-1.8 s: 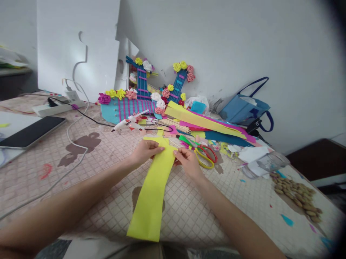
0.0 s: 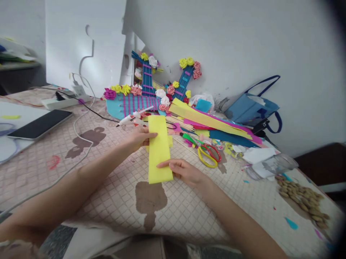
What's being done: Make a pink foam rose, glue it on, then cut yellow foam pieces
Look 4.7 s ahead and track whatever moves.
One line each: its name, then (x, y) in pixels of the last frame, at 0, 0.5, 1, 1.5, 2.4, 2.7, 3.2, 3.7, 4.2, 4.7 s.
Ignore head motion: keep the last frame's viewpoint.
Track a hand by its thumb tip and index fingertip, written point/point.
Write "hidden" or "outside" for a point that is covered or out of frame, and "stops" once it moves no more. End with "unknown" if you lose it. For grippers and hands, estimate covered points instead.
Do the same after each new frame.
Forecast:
right hand: (169, 165)/(159, 167) (171, 168)/(163, 171) (173, 166)/(163, 157) (171, 161)/(165, 158) (178, 156)/(171, 154) (181, 156)/(164, 160) (180, 143)/(158, 154) (175, 149)/(156, 162) (174, 169)/(155, 177) (182, 148)/(178, 145)

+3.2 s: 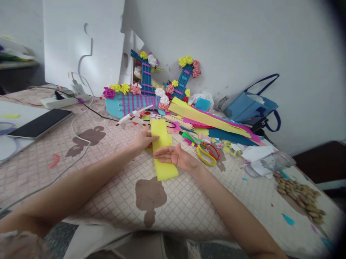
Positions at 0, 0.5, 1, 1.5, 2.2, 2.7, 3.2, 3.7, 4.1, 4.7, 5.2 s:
stack of yellow foam strips: (163, 147) (162, 148) (161, 148) (163, 149) (162, 150) (161, 149) (166, 135) (159, 149) (144, 182) (145, 180) (144, 185)
right hand: (179, 141)/(158, 153) (174, 147)/(156, 160) (174, 166)/(155, 175) (181, 146)/(177, 144) (167, 162)/(171, 141) (170, 168)/(164, 169) (190, 143)/(193, 133) (192, 147)/(192, 145) (175, 155)/(174, 150) (175, 151)/(177, 156) (174, 149)/(175, 154)

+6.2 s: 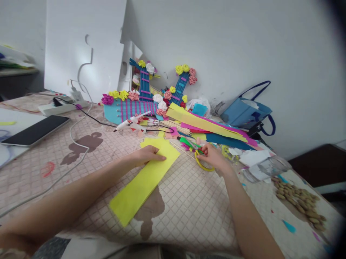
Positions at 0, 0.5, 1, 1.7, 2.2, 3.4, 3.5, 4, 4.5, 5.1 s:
stack of yellow foam strips: (146, 182) (147, 182) (176, 162) (176, 162) (169, 167) (147, 184) (148, 184) (151, 179) (140, 161) (138, 159)
scissors with red and yellow handles: (199, 154) (200, 159) (200, 159) (200, 159) (200, 159) (200, 154) (201, 155) (202, 145) (189, 156) (180, 162)
left hand: (168, 161)/(165, 162) (169, 163)/(166, 166) (171, 169)/(169, 170) (168, 174)/(169, 172) (163, 176)/(171, 172) (170, 164)/(168, 163) (169, 165)/(169, 158) (169, 162)/(171, 153) (156, 144)/(157, 139) (151, 139)/(152, 134)
right hand: (199, 156)/(204, 152) (189, 148)/(188, 151) (198, 142)/(201, 145) (198, 143)/(200, 145) (193, 145)/(195, 148) (202, 157)/(208, 155) (201, 158)/(208, 157) (202, 151)/(206, 151) (201, 153)/(178, 161) (191, 153)/(173, 174)

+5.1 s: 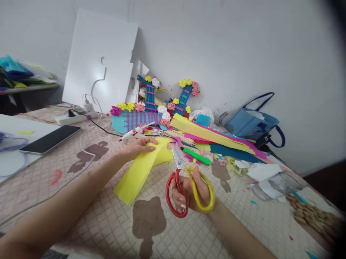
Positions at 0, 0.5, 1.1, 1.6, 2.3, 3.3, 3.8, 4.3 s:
left hand: (155, 150)/(156, 144) (155, 151)/(157, 144) (151, 156)/(156, 149) (147, 158)/(152, 153) (147, 157)/(152, 153) (148, 163)/(154, 159) (148, 164)/(154, 161) (150, 170)/(156, 166)
right hand: (194, 165)/(176, 187) (194, 165)/(176, 187) (193, 166)/(174, 190) (193, 169)/(172, 196) (192, 170)/(179, 195) (191, 169)/(177, 195) stops

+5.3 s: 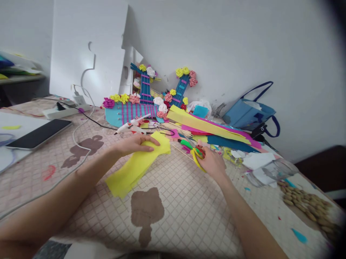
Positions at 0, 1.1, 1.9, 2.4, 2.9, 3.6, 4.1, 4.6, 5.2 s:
stack of yellow foam strips: (137, 165) (149, 160) (150, 151) stops
single yellow foam strip: hidden (169, 160) (171, 161) (163, 174) (164, 176) (166, 176) (166, 179) (166, 180) (167, 182)
left hand: (153, 150)/(158, 146) (161, 153)/(160, 144) (171, 162)/(164, 165) unknown
right hand: (193, 154)/(199, 152) (177, 155)/(179, 160) (183, 153)/(181, 158) (174, 162)/(175, 158) (179, 166)/(174, 164) (181, 154)/(174, 159) (174, 160)/(175, 164) stops

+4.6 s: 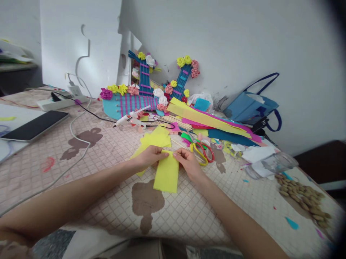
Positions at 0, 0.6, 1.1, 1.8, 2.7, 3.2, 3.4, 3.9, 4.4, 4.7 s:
single yellow foam strip: (167, 172) (167, 174) (167, 175) (166, 175) (166, 167) (172, 152) (171, 153) (171, 150) stops
left hand: (172, 156)/(167, 160) (173, 155)/(170, 160) (172, 156)/(168, 160) (171, 155)/(166, 160) (169, 150)/(166, 153) (172, 159)/(166, 158) (172, 159)/(165, 159) (171, 159)/(163, 158) (171, 159)/(160, 157) (171, 158)/(160, 156)
right hand: (173, 154)/(175, 158) (172, 155)/(174, 159) (171, 155)/(173, 159) (171, 156)/(173, 159) (169, 161)/(171, 161) (173, 156)/(174, 156) (173, 156)/(173, 156) (171, 159)/(171, 156) (172, 158)/(172, 156) (170, 161)/(171, 157)

